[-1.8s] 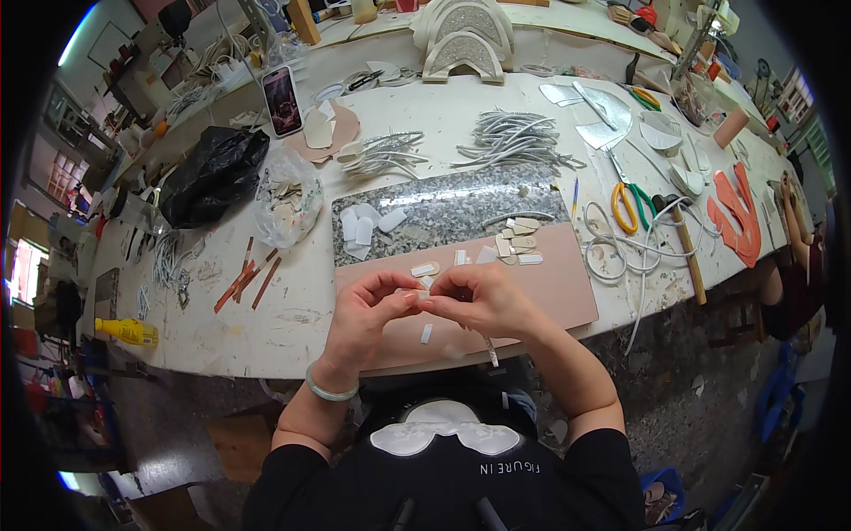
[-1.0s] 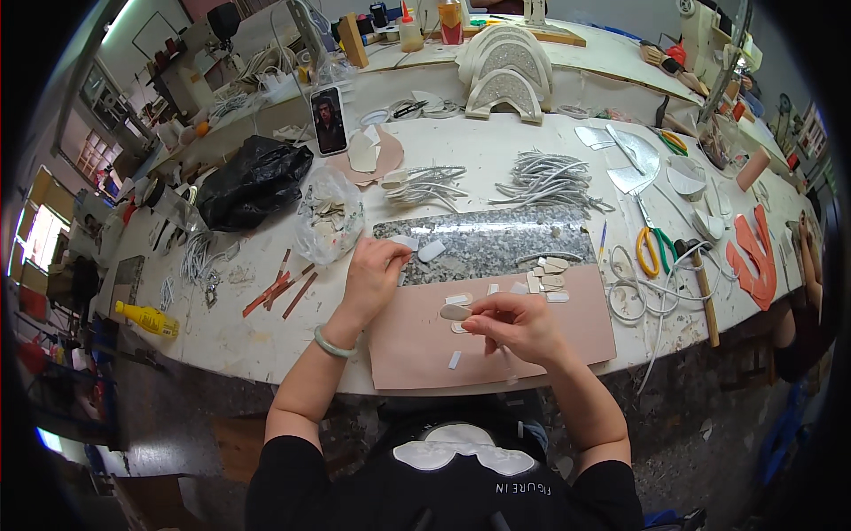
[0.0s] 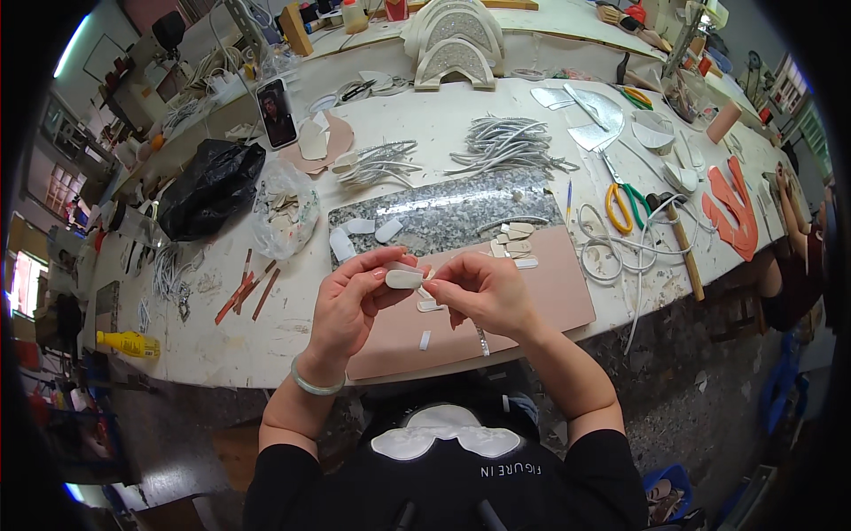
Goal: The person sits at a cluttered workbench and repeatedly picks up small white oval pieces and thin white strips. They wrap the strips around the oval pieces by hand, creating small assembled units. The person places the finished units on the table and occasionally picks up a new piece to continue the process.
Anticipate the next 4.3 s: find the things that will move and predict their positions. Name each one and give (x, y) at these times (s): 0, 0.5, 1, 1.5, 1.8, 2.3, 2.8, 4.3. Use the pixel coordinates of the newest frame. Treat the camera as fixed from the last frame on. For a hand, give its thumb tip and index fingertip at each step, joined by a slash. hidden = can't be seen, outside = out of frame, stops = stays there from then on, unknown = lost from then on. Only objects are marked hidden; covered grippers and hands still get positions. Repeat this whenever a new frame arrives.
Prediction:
silver cord strip: (480, 335) (476, 335) (471, 336) (433, 240) (381, 136) (392, 145) hidden hidden
silver cord strip: hidden hidden hidden hidden hidden hidden (471, 165) (422, 278)
beige oval piece: (404, 280) (405, 276) (403, 274) (388, 220) (324, 127) hidden hidden hidden
beige oval piece: hidden hidden hidden hidden hidden hidden (389, 238) (404, 264)
thin white oval patch: (402, 276) (405, 273) (403, 271) (388, 218) (321, 122) hidden hidden hidden
left hand: (376, 270)/(399, 250) (382, 276)/(395, 250) (402, 275)/(402, 247) (389, 216)/(389, 200) (347, 141)/(344, 135) (357, 173)/(348, 161) (401, 241)/(393, 227) (397, 264)/(407, 263)
right hand: (432, 285)/(435, 287) (431, 281)/(432, 283) (432, 282)/(436, 285) (449, 259)/(449, 247) (490, 224)/(486, 221) (487, 165)/(482, 164) (473, 163)/(468, 162) (426, 279)/(413, 260)

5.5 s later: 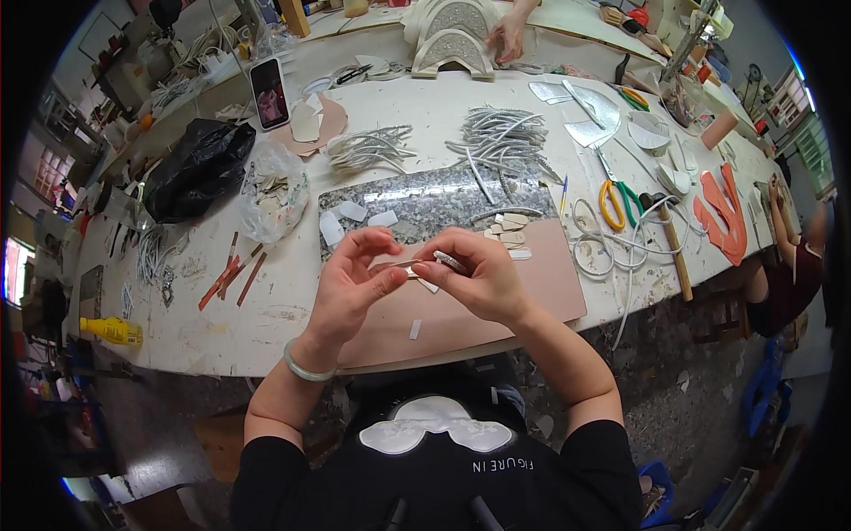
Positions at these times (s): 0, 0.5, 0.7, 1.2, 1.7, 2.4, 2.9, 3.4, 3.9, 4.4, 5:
silver cord strip: (449, 262) (429, 267) (449, 263) (454, 278) (451, 279) (446, 289) (458, 301) (457, 296) (454, 297) (457, 291) (451, 290)
beige oval piece: (403, 264) (403, 258) (402, 266) (403, 278) (405, 278) (405, 288) (413, 302) (405, 294) (405, 303) stops
thin white oval patch: (352, 211) (352, 211) (352, 211) (352, 211) (352, 211) (352, 211) (352, 211) (349, 207) (401, 281) (401, 296) (399, 295)
left hand: (394, 259)/(388, 242) (395, 270)/(394, 253) (395, 274)/(393, 259) (393, 281)/(398, 268) (394, 279)/(398, 268) (402, 289)/(406, 277) (348, 236)/(349, 221) (359, 210)/(354, 202) (389, 279)/(400, 259) (389, 288)/(412, 279) (396, 301)/(409, 279)
right hand: (424, 275)/(419, 254) (424, 278)/(412, 253) (422, 286)/(411, 257) (432, 284)/(427, 265) (432, 284)/(431, 270) (422, 298)/(423, 281) (428, 316)/(432, 311) (425, 305)/(427, 297) (441, 308)/(426, 289) (433, 306)/(432, 293) (430, 301)/(427, 288)

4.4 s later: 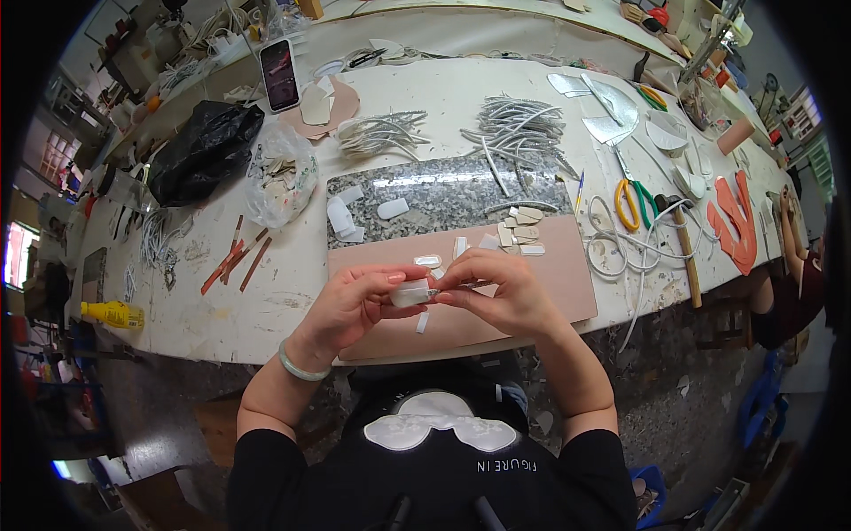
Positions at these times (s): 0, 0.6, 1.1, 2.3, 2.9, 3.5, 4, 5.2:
silver cord strip: (468, 287) (463, 285) (461, 285) (386, 120) hidden hidden hidden hidden
silver cord strip: (495, 169) (495, 169) (495, 169) (495, 169) (493, 167) (440, 242) (426, 280) (529, 230)
beige oval piece: (410, 297) (410, 293) (412, 289) (345, 115) hidden hidden hidden hidden
thin white oval patch: (411, 291) (410, 290) (411, 287) (344, 112) hidden hidden hidden hidden
thin white oval patch: (351, 195) (351, 195) (351, 195) (351, 195) hidden hidden (397, 265) (387, 266)
thin white oval patch: (392, 208) (392, 208) (392, 208) (392, 208) (392, 208) (413, 233) (399, 268) (414, 291)
left hand: (398, 280)/(422, 271) (405, 294)/(419, 271) (409, 286)/(424, 269) (355, 116)/(357, 114) (381, 161)/(376, 149) (414, 231)/(414, 227) (387, 249)/(407, 246) (402, 290)/(392, 290)
right hand: (443, 300)/(443, 287) (440, 295)/(437, 281) (442, 293)/(436, 279) (505, 210)/(508, 203) (483, 154)/(494, 144) (439, 238)/(432, 217) (428, 261)/(408, 252) (531, 238)/(530, 224)

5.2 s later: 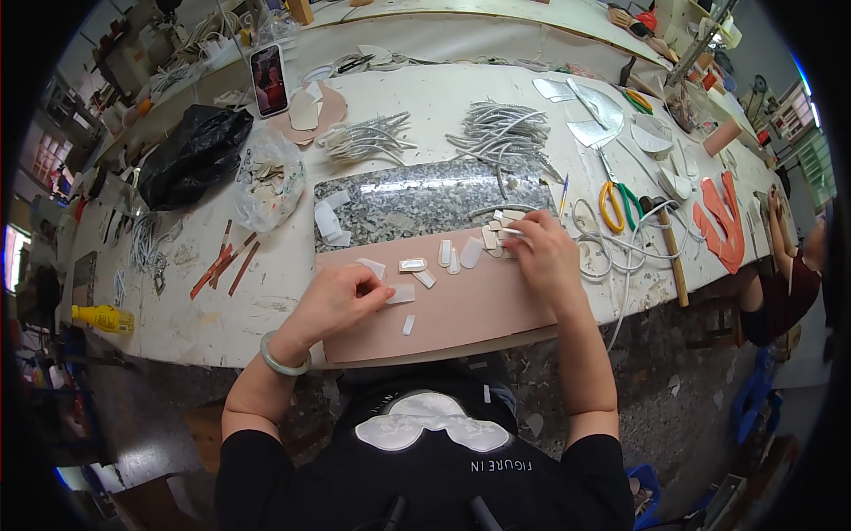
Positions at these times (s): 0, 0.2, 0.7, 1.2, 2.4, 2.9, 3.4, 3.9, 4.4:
silver cord strip: (513, 232) (520, 230) (479, 257) (452, 288) (482, 301) (465, 266) (460, 289) (458, 296) (457, 297)
beige oval piece: hidden (512, 247) (455, 252) (433, 272) (439, 308) (411, 275) (411, 284) (411, 292) (410, 293)
left hand: (388, 293)/(378, 293) (393, 280)/(379, 276) (444, 254)/(448, 258) (428, 281)/(436, 279) (422, 300)/(426, 311) (400, 290)/(410, 267) (403, 294)/(404, 275) stops
right hand: (515, 240)/(514, 227) (513, 244)/(518, 232) (480, 260)/(473, 246) (461, 284)/(447, 268) (447, 311)/(446, 295) (447, 292)/(459, 257) (442, 291)/(443, 292) (440, 298)/(441, 296) (433, 305)/(430, 297)

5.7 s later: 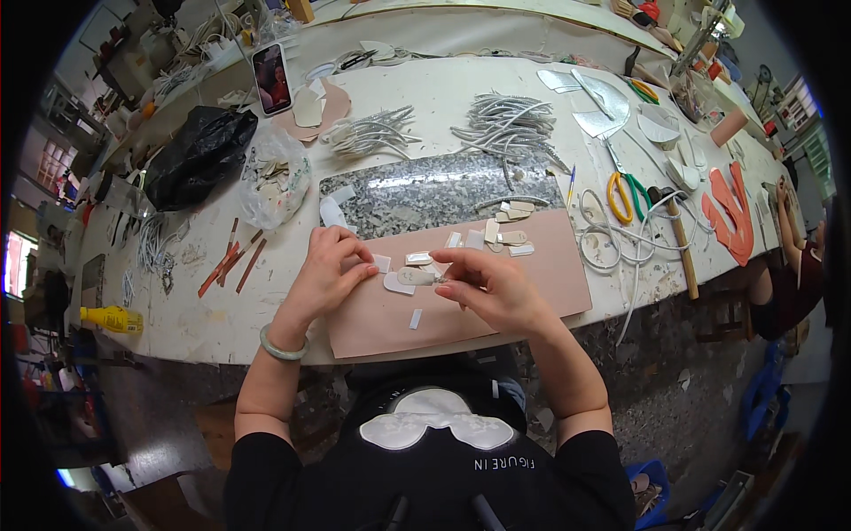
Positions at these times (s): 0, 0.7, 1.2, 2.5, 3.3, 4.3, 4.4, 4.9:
silver cord strip: (463, 283) (463, 284) (448, 307) (449, 290) (377, 198) hidden hidden hidden
silver cord strip: (512, 198) (512, 198) (512, 198) (512, 198) (512, 198) (512, 199) (513, 199) (462, 224)
beige oval piece: (415, 276) (419, 277) (402, 318) (398, 291) (361, 210) hidden hidden hidden
thin white oval patch: (380, 263) (378, 267) (395, 276) (399, 288) (361, 209) hidden hidden hidden
left hand: (369, 271)/(365, 252) (374, 274)/(368, 258) (376, 268)/(395, 264) (399, 289)/(411, 273) (371, 206)/(378, 203) (414, 261)/(414, 247) (424, 267)/(422, 254) (421, 258)/(417, 244)
right hand: (442, 290)/(436, 260) (443, 292)/(436, 269) (427, 313)/(422, 298) (426, 297)/(432, 288) (458, 253)/(464, 221) (489, 211)/(492, 200) (489, 209)/(493, 199) (448, 230)/(452, 215)

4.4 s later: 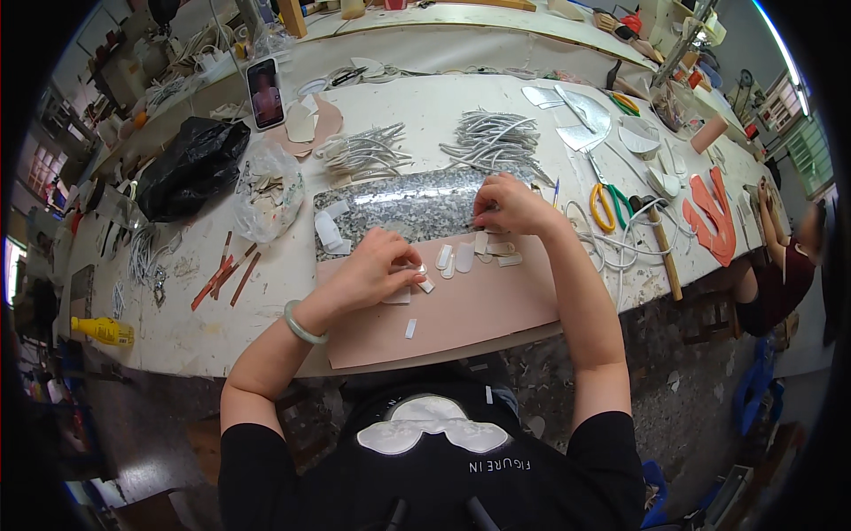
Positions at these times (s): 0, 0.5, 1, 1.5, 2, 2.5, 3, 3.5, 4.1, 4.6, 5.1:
silver cord strip: (500, 212) (453, 236) (443, 275) (417, 295) (480, 278) (467, 277) (456, 275) (456, 277) (455, 280) (464, 279) (451, 293)
beige oval piece: (414, 268) (407, 263) (413, 249) (408, 259) (420, 257) (428, 276) (419, 274) (418, 275) (415, 277) (426, 276) (410, 297)
left hand: (416, 279)/(414, 267) (414, 270)/(409, 257) (403, 257)/(416, 248) (401, 265)/(411, 260) (393, 260)/(406, 254) (416, 280)/(424, 268) (411, 283)/(415, 271) (411, 280)/(416, 271) (410, 280)/(414, 269) (391, 282)/(391, 264) (394, 280)/(405, 270)
right hand: (477, 223)/(481, 213) (440, 243)/(444, 229) (444, 263)/(426, 244) (426, 285)/(415, 259) (456, 277)/(453, 271) (452, 278)/(451, 242) (446, 277)/(441, 272) (442, 280)/(439, 278) (432, 287)/(433, 282) (440, 288)/(441, 281) (431, 299)/(431, 291)

